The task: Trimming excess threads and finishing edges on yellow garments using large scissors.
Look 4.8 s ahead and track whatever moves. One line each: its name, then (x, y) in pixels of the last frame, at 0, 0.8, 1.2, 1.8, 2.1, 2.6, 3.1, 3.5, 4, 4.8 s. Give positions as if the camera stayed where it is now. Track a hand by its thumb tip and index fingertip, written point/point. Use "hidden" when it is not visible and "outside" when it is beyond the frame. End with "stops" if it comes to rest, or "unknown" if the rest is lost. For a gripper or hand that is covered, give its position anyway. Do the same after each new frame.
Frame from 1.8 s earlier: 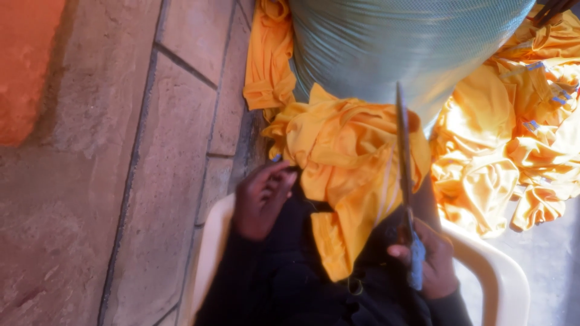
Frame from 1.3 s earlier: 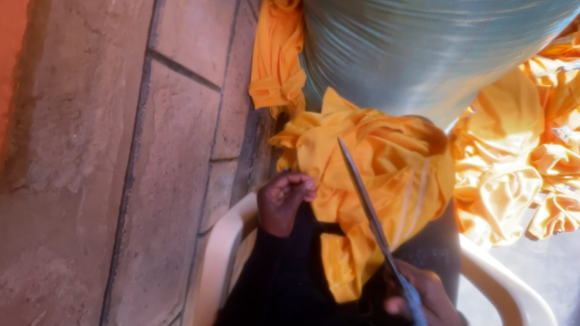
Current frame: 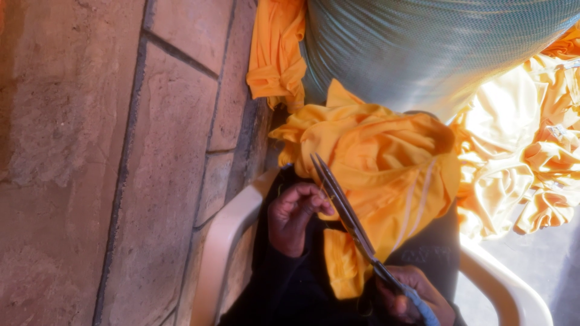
large scissors with blue-wrapped handle: (364, 243) (488, 239) (469, 221) (442, 217) (411, 237) (394, 266) (392, 267) (373, 258) (397, 258) (360, 251)
yellow shirt with white stripes: (373, 174) (385, 180) (380, 184) (373, 182) (368, 186) (369, 190) (374, 192) (374, 191) (363, 188) (368, 186)
left hand: (318, 195)/(320, 197) (422, 172)/(413, 158) (417, 198)/(407, 165) (375, 187)/(372, 182) (355, 175)/(354, 177) (350, 176)/(349, 174) (352, 178)/(349, 179) (343, 175)/(343, 176) (330, 170)/(333, 164) (325, 171)/(325, 168)
right hand: (399, 304)/(397, 306) (512, 318)/(470, 299) (488, 295)/(452, 282) (464, 286)/(435, 276) (443, 312)/(419, 295) outside outside outside/(390, 325) outside/(411, 325) (418, 325)/(383, 314)

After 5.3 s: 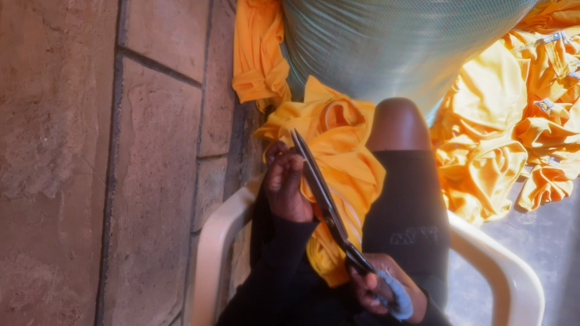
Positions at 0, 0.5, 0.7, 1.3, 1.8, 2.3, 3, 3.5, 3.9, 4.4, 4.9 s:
large scissors with blue-wrapped handle: (336, 228) (351, 232) (354, 227) (396, 215) (403, 252) (396, 261) (389, 250) (386, 255) (376, 252) (350, 242) (345, 235)
left hand: (298, 163)/(300, 163) (310, 169)/(311, 166) (307, 168)/(310, 168) (324, 170)/(320, 162) (347, 182)/(337, 158) (342, 177)/(331, 156) (341, 174)/(336, 160) (318, 163)/(324, 162) (315, 162)/(318, 161) (293, 152)/(296, 152) (294, 154)/(296, 154)
right hand: (369, 281)/(358, 283) (407, 303)/(367, 285) (396, 286)/(372, 279) (437, 283)/(408, 278) (455, 318)/(425, 311) outside/(421, 325) outside/(414, 316) outside/(413, 321) (423, 323)/(402, 317) (387, 306)/(378, 298) (384, 297)/(370, 291)

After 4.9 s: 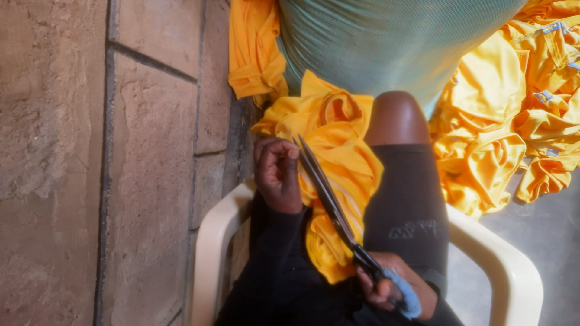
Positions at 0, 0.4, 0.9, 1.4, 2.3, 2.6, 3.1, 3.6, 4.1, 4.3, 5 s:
large scissors with blue-wrapped handle: (344, 231) (337, 217) (401, 179) (391, 193) (486, 192) (472, 197) (404, 148) (404, 144) (399, 146) (399, 146) (393, 196)
yellow shirt with white stripes: (333, 168) (334, 168) (339, 171) (341, 184) (359, 208) (357, 200) (357, 184) (351, 172) stops
left hand: (291, 150)/(294, 150) (290, 149)/(296, 152) (345, 215)/(340, 199) (342, 210)/(342, 199) (298, 177)/(311, 181) (302, 187)/(295, 171) (331, 153)/(336, 147) (325, 186)/(320, 184) (327, 186)/(326, 171) (334, 191)/(320, 180) (318, 179)/(316, 182)
right hand: (385, 293)/(370, 286) (362, 268)/(357, 269) (395, 235)/(395, 237) (381, 242)/(393, 254) (455, 243)/(460, 251) (446, 236)/(444, 255) (386, 198)/(388, 207) (384, 187)/(386, 197) (382, 189)/(382, 198) (384, 190)/(384, 198) (411, 247)/(405, 253)

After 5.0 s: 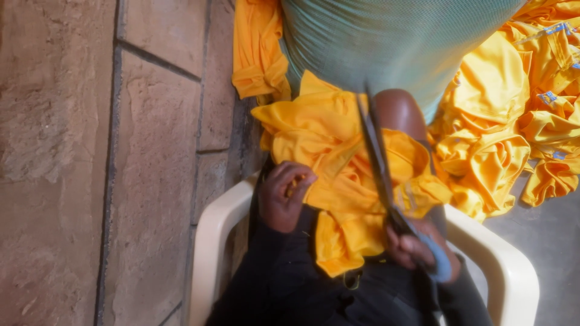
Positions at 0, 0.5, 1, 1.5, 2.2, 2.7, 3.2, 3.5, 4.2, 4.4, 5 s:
large scissors with blue-wrapped handle: (386, 192) (398, 244) (396, 248) (368, 248) (375, 249) (354, 225) (364, 211) (372, 210) (426, 91) (400, 123) (402, 126)
yellow shirt with white stripes: (346, 170) (352, 174) (356, 174) (356, 175) (357, 173) (358, 173) (354, 173) (354, 173) (339, 182) (336, 186) (336, 194)
left hand: (313, 174)/(311, 177) (326, 188)/(337, 172) (329, 164)/(328, 166) (313, 166)/(312, 166) (303, 157)/(299, 155) (310, 170)/(310, 167) (278, 163)/(276, 161) (317, 201)/(289, 168) (344, 271)/(353, 264) (334, 256)/(336, 260) (329, 284)/(327, 277)
right hand: (402, 241)/(398, 248) (437, 303)/(418, 300) (436, 308)/(415, 302) (418, 305)/(395, 299) (433, 308)/(401, 296) (406, 275)/(382, 275) (408, 261)/(385, 266) (418, 265)/(393, 265) (454, 137)/(407, 154) (408, 155)/(381, 170) (407, 156)/(385, 176)

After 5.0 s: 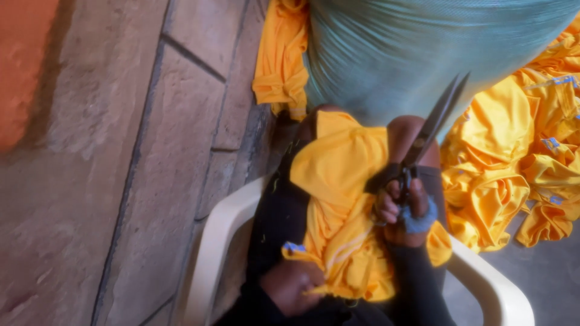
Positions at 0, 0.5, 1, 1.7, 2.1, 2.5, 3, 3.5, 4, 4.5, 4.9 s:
large scissors with blue-wrapped handle: (417, 149) (374, 172) (365, 166) (370, 161) (370, 162) (369, 163) (343, 231) (341, 231) (345, 228) stops
yellow shirt with white stripes: (344, 206) (341, 223) (327, 225) (335, 216) (335, 216) (334, 216) (341, 215) stops
left hand: (327, 294)/(325, 288) (313, 175)/(310, 159) (291, 185)/(269, 153) (265, 144)/(269, 132) (293, 157)/(294, 158) (279, 151)/(279, 153) (272, 147)/(277, 148) (272, 146)/(277, 147) (287, 153)/(289, 141) (292, 157)/(299, 157) (285, 152)/(286, 152)
right hand: (419, 178)/(395, 195) (377, 196)/(364, 213) (364, 196)/(360, 212) (368, 191)/(364, 207) (368, 193)/(364, 209) (368, 194)/(364, 209) (397, 272)/(360, 275) (388, 274)/(362, 278) (388, 268)/(370, 279) (390, 264)/(375, 278) (387, 271)/(373, 284)

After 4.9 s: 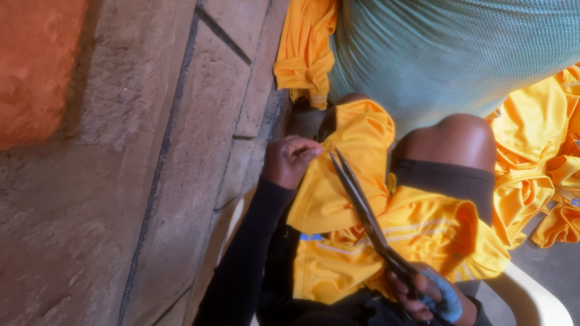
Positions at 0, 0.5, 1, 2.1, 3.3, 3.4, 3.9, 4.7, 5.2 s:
large scissors with blue-wrapped handle: (374, 232) (364, 222) (369, 214) (352, 219) (359, 211) (366, 211) (392, 167) (392, 153) (381, 151)
yellow shirt with white stripes: (372, 217) (371, 218) (370, 216) (370, 217) (370, 217) (370, 217) (369, 225) (376, 233) (371, 229)
left hand: (319, 149)/(319, 149) (320, 150)/(320, 152) (316, 142)/(316, 143) (317, 145)/(319, 144) (293, 132)/(294, 131) (300, 137)/(286, 113) (330, 218)/(326, 215) (339, 207)/(329, 185) (351, 211)/(338, 205)
right hand: (421, 279)/(402, 289) (408, 268)/(389, 276) (413, 256)/(394, 269) (400, 267)/(374, 272) (402, 261)/(385, 268) (414, 264)/(389, 269) (443, 210)/(389, 229) (403, 183)/(378, 203) (390, 185)/(370, 203)

